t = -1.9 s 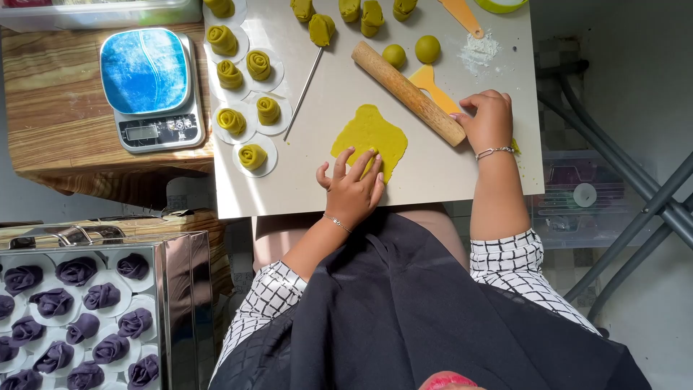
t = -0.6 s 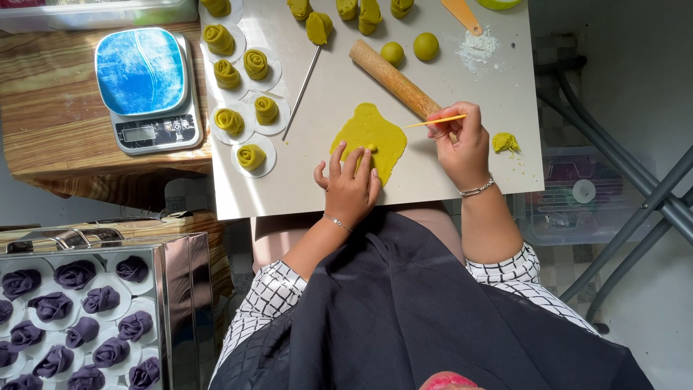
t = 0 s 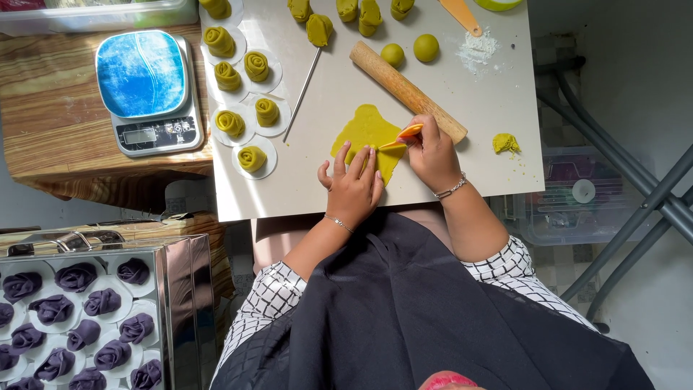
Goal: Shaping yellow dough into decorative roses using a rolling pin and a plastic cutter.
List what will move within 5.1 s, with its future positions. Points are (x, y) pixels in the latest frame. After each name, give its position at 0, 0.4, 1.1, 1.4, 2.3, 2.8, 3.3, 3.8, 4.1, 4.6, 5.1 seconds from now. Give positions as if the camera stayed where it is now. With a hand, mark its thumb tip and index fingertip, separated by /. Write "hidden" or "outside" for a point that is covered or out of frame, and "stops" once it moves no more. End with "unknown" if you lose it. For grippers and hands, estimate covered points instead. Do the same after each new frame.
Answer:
yellow-orange plastic dough cutter: (403, 136) (402, 136) (397, 137) (400, 137) (454, 129) (387, 116) (383, 118) (381, 114) (378, 105) (374, 71) (366, 127)
left hand: (376, 173)/(375, 152) (381, 173)/(377, 150) (381, 174)/(377, 150) (381, 175)/(376, 151) (366, 179)/(364, 160) (371, 178)/(372, 153) (373, 180)/(374, 154) (373, 179)/(374, 155) (373, 179)/(374, 155) (369, 179)/(368, 166) (371, 192)/(371, 177)
right hand: (400, 135)/(412, 128) (399, 135)/(410, 128) (395, 133)/(402, 130) (397, 133)/(407, 130) (455, 123)/(472, 103) (392, 113)/(396, 98) (381, 122)/(387, 105) (372, 121)/(379, 101) (368, 114)/(375, 93) (379, 83)/(371, 49) (370, 125)/(366, 118)

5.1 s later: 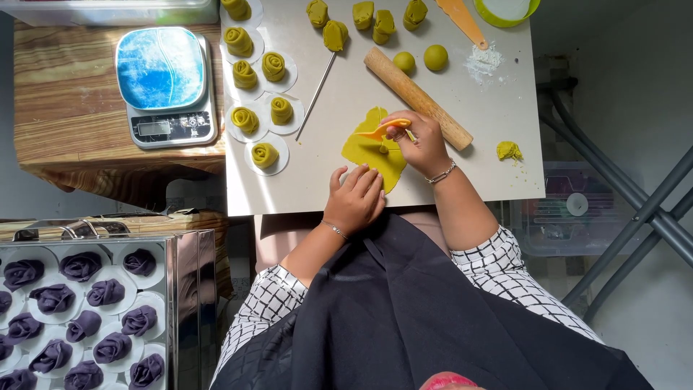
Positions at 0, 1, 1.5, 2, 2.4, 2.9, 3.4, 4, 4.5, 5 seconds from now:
yellow-orange plastic dough cutter: (383, 128) (367, 148) (344, 150) (403, 121) (415, 165) (406, 161) (401, 161) (402, 200) (447, 195) (524, 142)
left hand: (383, 192)/(383, 178) (379, 189)/(380, 176) (374, 188)/(375, 182) (373, 187)/(372, 167) (373, 184)/(367, 163) (373, 182)/(363, 159) (374, 182)/(362, 158) (374, 181)/(357, 156) (373, 179)/(349, 152) (374, 179)/(346, 155)
right hand: (387, 126)/(383, 119) (367, 140)/(370, 143) (344, 145)/(346, 149) (414, 120)/(417, 115) (420, 154)/(419, 151) (413, 151)/(412, 145) (407, 151)/(407, 146) (406, 191)/(403, 188) (473, 189)/(457, 185) (541, 162)/(547, 149)

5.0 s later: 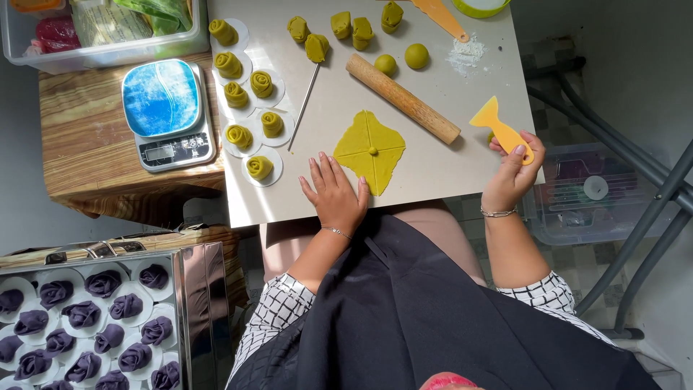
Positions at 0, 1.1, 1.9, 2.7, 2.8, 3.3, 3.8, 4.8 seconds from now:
yellow-orange plastic dough cutter: (501, 129) (390, 213) (379, 223) (372, 220) (371, 217) (366, 205) (362, 193) (353, 177)
left hand: (362, 180)/(333, 160) (344, 175)/(333, 160) (342, 172)/(331, 153) (340, 174)/(332, 158) (339, 173)/(332, 159) (335, 173)/(330, 159) (335, 174)/(329, 159) (328, 175)/(332, 180)
right hand: (520, 147)/(525, 134) (400, 228)/(402, 208) (384, 245)/(386, 230) (372, 245)/(376, 227) (370, 241)/(375, 223) (367, 226)/(371, 209) (362, 214)/(368, 197) (352, 196)/(359, 182)

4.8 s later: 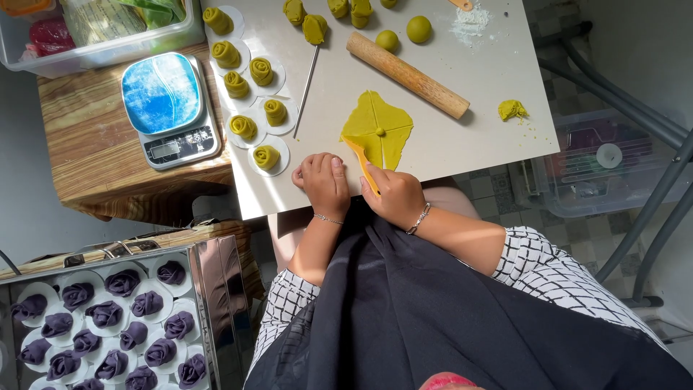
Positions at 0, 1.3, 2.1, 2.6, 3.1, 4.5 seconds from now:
yellow-orange plastic dough cutter: (362, 160) (470, 96) stops
left hand: (335, 161)/(340, 166) (362, 168)/(362, 154) (357, 168)/(361, 153) (361, 169)/(363, 151) (363, 168)/(364, 150) (373, 132)/(377, 112)
right hand: (362, 180)/(368, 165) (383, 170)/(392, 153) (368, 163)/(378, 159) (372, 157)/(378, 156) (381, 156)/(383, 156) (390, 131)/(391, 115)

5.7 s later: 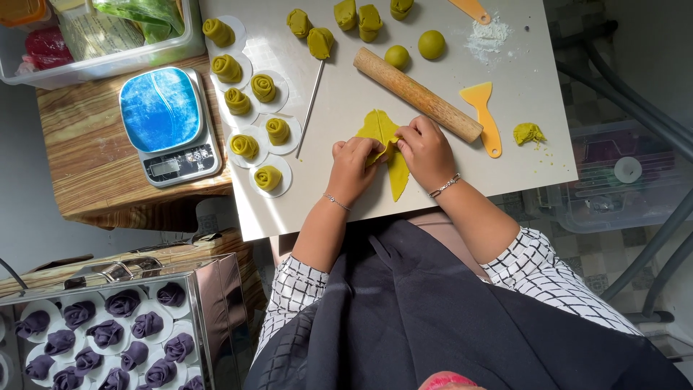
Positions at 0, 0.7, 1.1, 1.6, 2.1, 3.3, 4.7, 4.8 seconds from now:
left hand: (382, 156)/(380, 153) (380, 160)/(379, 155) (381, 159)/(381, 157) (382, 160)/(380, 159) (378, 159)/(381, 156) (374, 155)/(371, 145) (382, 159)/(377, 138) (379, 159)/(377, 139)
right hand: (401, 141)/(399, 135) (392, 159)/(391, 152) (394, 159)/(389, 150) (390, 165)/(386, 148) (391, 162)/(387, 153) (389, 161)/(387, 152) (395, 159)/(397, 145) (391, 165)/(392, 148)

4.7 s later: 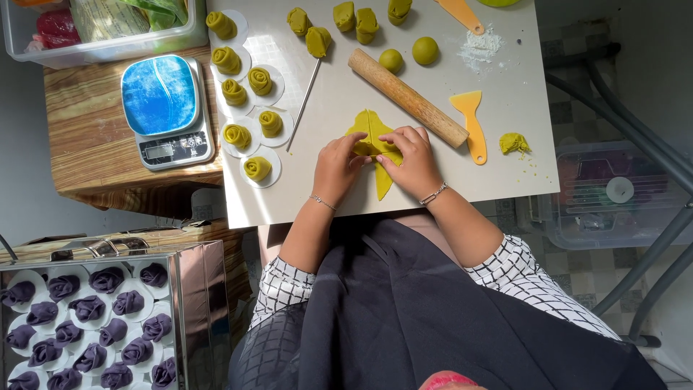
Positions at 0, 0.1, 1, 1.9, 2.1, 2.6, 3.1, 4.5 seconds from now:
left hand: (368, 156)/(364, 135) (365, 156)/(364, 136) (366, 153)/(369, 142) (361, 154)/(360, 138) (362, 154)/(364, 142) (364, 155)/(365, 149) stops
right hand: (380, 157)/(382, 143) (375, 161)/(377, 145) (375, 157)/(376, 144) (374, 154)/(372, 140) (376, 153)/(374, 141) (373, 156)/(370, 144) (373, 157)/(372, 141) (373, 156)/(368, 139)

